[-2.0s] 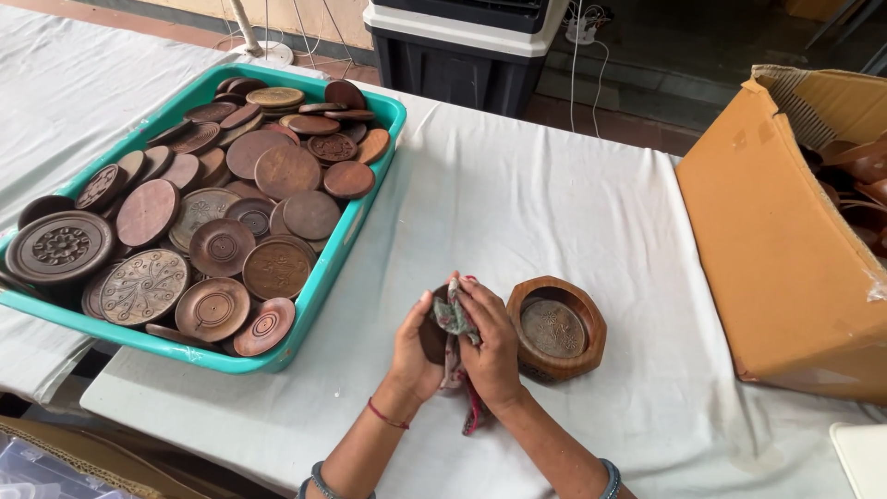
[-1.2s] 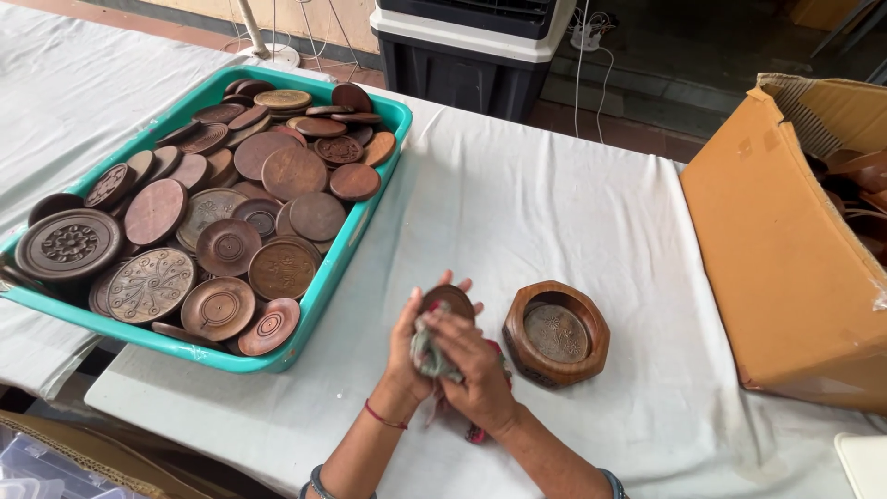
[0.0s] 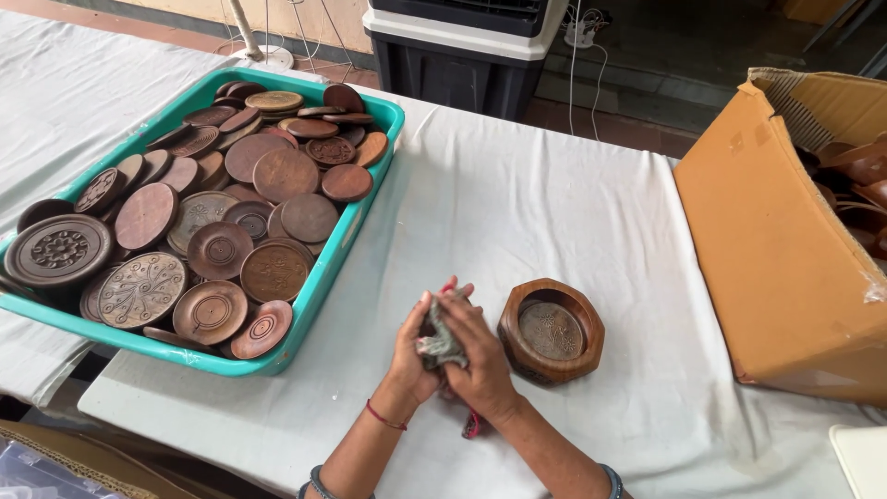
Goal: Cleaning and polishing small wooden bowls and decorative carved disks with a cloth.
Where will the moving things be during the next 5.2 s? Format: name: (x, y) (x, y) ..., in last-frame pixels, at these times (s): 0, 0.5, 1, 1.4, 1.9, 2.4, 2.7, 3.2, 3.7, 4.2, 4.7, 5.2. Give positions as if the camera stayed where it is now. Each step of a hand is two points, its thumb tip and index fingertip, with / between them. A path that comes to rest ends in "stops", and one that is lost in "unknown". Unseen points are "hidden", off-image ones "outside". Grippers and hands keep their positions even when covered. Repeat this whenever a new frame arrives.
grey and red polishing cloth: (442, 344) (448, 348) (427, 374) (446, 319) (432, 314) (445, 310) (442, 310) (466, 297) (458, 313) (465, 286) (457, 291) (446, 303)
dark brown wooden disk: (432, 335) (427, 297) (427, 308) (434, 305) (444, 276) (444, 275) (445, 274) (453, 287) (440, 286) (448, 291) (443, 289) (444, 280)
left hand: (427, 293)/(458, 284) (393, 282)/(419, 275) (394, 281)/(435, 272) (413, 274)/(452, 261) (418, 258)/(455, 245) (434, 263)/(474, 251) (428, 261)/(467, 248) (416, 257)/(448, 260) (390, 249)/(440, 237) (422, 257)/(477, 248) (423, 258)/(462, 243) (426, 258)/(459, 239)
right hand: (449, 346)/(434, 305) (455, 338)/(454, 296) (432, 374)/(415, 326) (442, 314)/(437, 270) (440, 309)/(441, 262) (448, 299)/(450, 257) (446, 299)/(454, 257) (468, 292)/(492, 252) (449, 308)/(458, 271) (458, 283)/(469, 243) (453, 292)/(462, 250) (443, 299)/(444, 254)

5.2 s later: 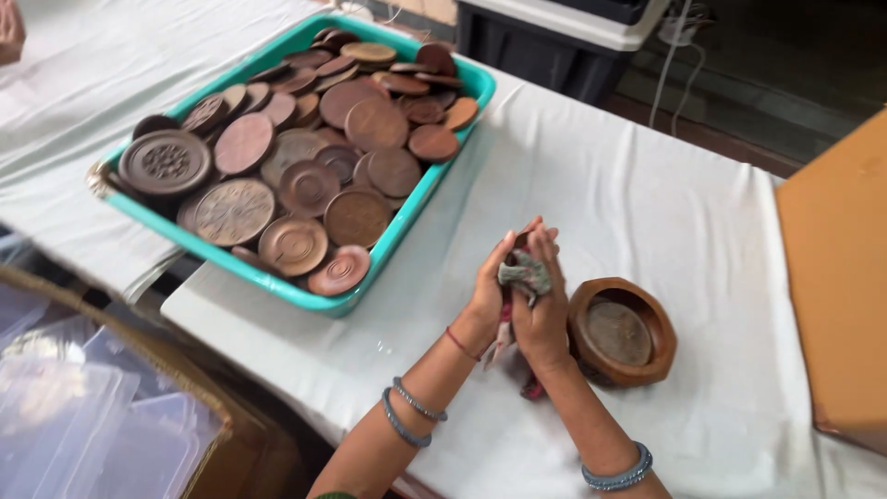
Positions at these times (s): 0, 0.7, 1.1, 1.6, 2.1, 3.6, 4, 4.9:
grey and red polishing cloth: (523, 281) (542, 260) (491, 308) (458, 328) (471, 361) (468, 334) (475, 332) (521, 273)
dark brown wooden disk: (520, 259) (521, 254) (506, 238) (636, 327) (626, 329) stops
reddish carved wooden disk: (243, 144) (243, 144) (243, 144) (243, 144) (243, 144) hidden (459, 233) (502, 271)
left hand: (509, 233)/(543, 221) (521, 238)/(549, 219) (477, 205)/(482, 198) (623, 291)/(625, 282) (554, 270)/(542, 278) (217, 91)/(219, 117) (433, 216)/(435, 228) (486, 236)/(530, 232)
right hand: (520, 276)/(531, 233) (538, 256)/(558, 217) (497, 305)/(496, 292) (455, 344)/(462, 304) (477, 311)/(497, 281) (482, 307)/(473, 288) (474, 320)/(484, 291) (517, 275)/(524, 238)

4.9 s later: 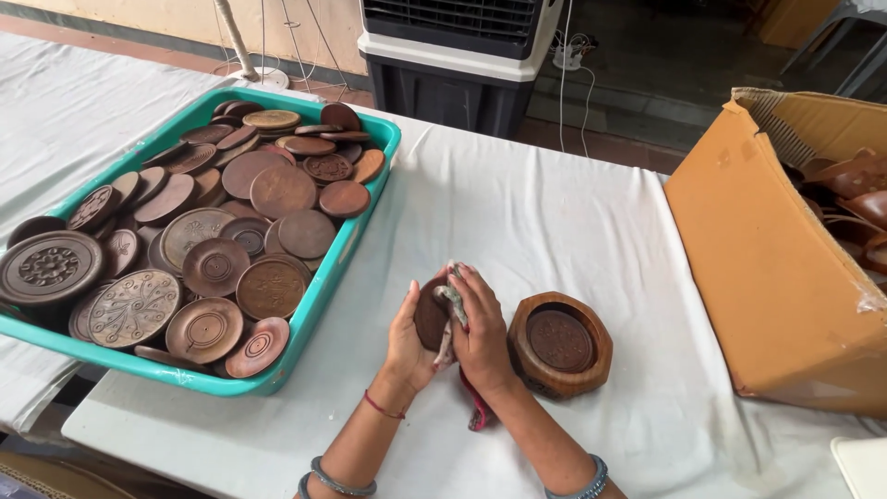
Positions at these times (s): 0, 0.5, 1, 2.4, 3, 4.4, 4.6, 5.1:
grey and red polishing cloth: (450, 312) (437, 314) (447, 313) (434, 358) (430, 338) (476, 324) (460, 334) (434, 354)
reddish carved wooden disk: (434, 313) (426, 315) (434, 314) (408, 293) (431, 312) (454, 316) (455, 307) (562, 339)
left hand: (410, 282)/(452, 269) (401, 281)/(448, 269) (403, 282)/(457, 277) (375, 282)/(386, 264) (407, 286)/(455, 279) (447, 289)/(476, 272) (442, 290)/(472, 272) (532, 322)/(555, 282)
right hand: (447, 315)/(445, 278) (431, 327)/(425, 292) (444, 323)/(441, 284) (435, 329)/(430, 316) (422, 335)/(424, 297) (478, 328)/(481, 286) (461, 340)/(460, 298) (440, 366)/(445, 345)

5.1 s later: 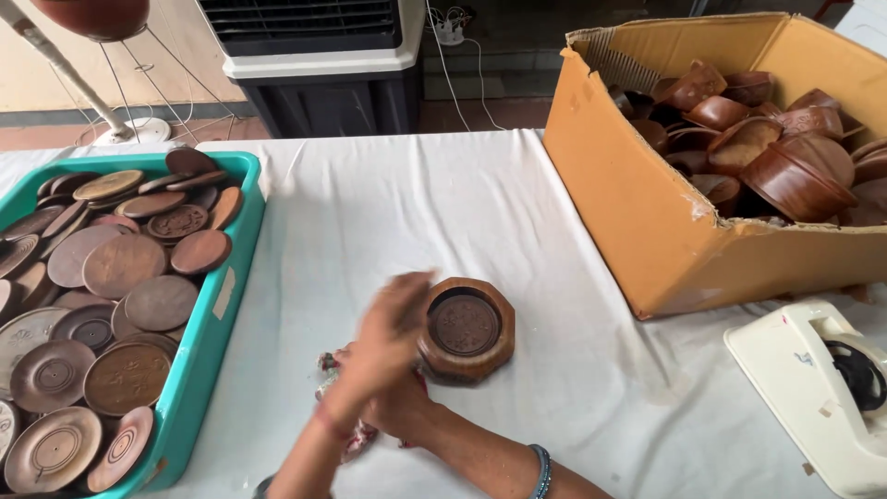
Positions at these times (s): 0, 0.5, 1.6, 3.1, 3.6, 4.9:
grey and red polishing cloth: (337, 381) (333, 382) (346, 411) (364, 335) (347, 343) (329, 361)
olive-brown disk with starburst carving: (4, 427) hidden outside (357, 335) (348, 341) (352, 321)
left hand: (417, 321)/(428, 275) (502, 351)/(492, 292) (30, 422)/outside (335, 320)/(344, 312) (301, 319)/(352, 291) (288, 306)/(342, 278)
right hand: (344, 392)/(348, 368) (348, 398)/(337, 359) (352, 393)/(335, 363) (362, 337)/(363, 297) (349, 348)/(337, 307) (337, 368)/(309, 339)

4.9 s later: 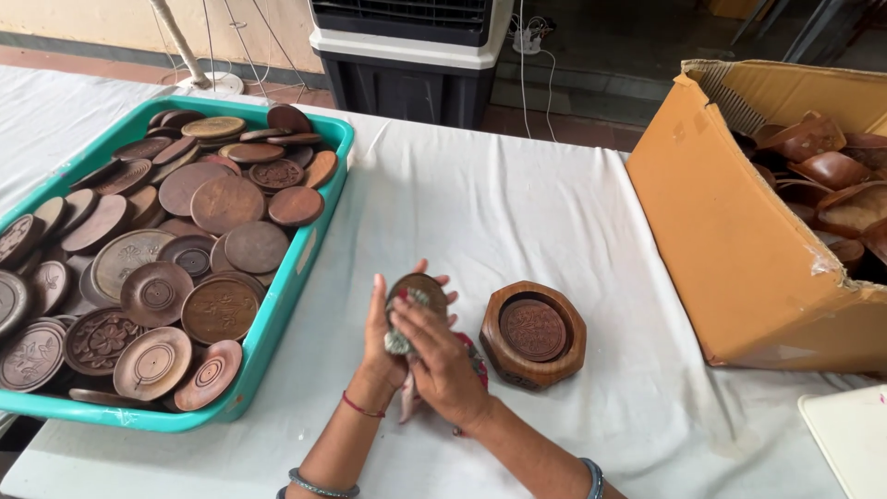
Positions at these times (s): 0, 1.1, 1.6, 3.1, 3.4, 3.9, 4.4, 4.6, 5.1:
grey and red polishing cloth: (402, 338) (396, 350) (425, 322) (437, 331) (451, 311) (417, 362) (438, 320) (431, 323) (440, 326)
olive-brown disk with starburst carving: (417, 304) (393, 300) (406, 312) hidden (423, 303) (410, 312) (427, 334) (419, 328) (424, 327)
left hand: (371, 277)/(421, 261) (353, 278)/(388, 253) (382, 285)/(409, 261) (441, 301)/(437, 272) (404, 287)/(417, 266) (380, 283)/(411, 270) (415, 305)/(445, 287) (410, 301)/(432, 279) (410, 301)/(434, 279)
right hand: (407, 346)/(388, 313) (405, 364)/(388, 329) (433, 332)/(425, 294) (439, 324)/(439, 295) (445, 318)/(458, 278) (412, 365)/(405, 331) (427, 330)/(431, 288) (426, 331)/(429, 289) (452, 328)/(438, 288)

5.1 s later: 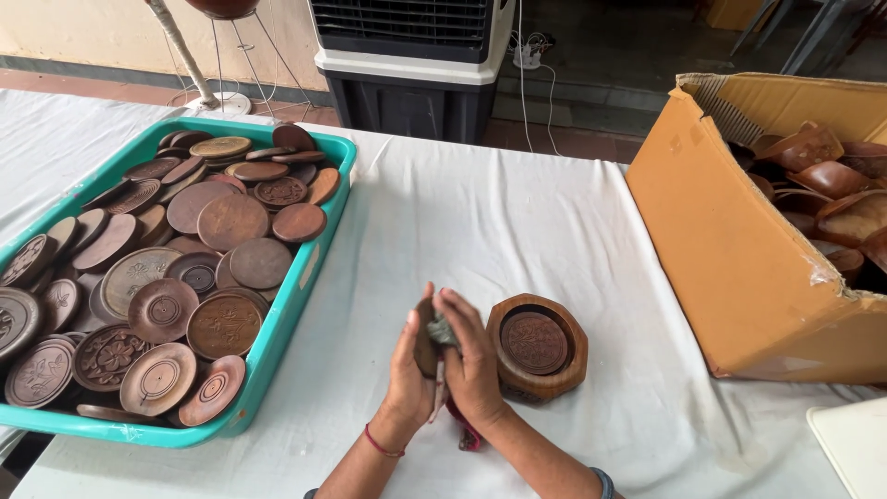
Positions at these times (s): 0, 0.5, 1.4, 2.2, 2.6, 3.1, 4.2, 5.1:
grey and red polishing cloth: (442, 335) (441, 336) (422, 349) (452, 335) (411, 376) (410, 360) stops
olive-brown disk with starburst carving: (425, 337) (427, 337) (422, 328) (422, 331) (408, 333) (412, 326) (423, 331) (424, 327)
left hand: (411, 312)/(436, 289) (411, 311)/(436, 291) (403, 312)/(428, 293) (396, 309)/(418, 294) (382, 302)/(411, 297) (385, 309)/(414, 288) (394, 314)/(431, 293) (394, 308)/(428, 288)
right hand: (453, 338)/(439, 298) (446, 338)/(432, 301) (432, 357)/(413, 317) (446, 336)/(450, 298) (423, 377)/(408, 338) (412, 363)/(409, 323) stops

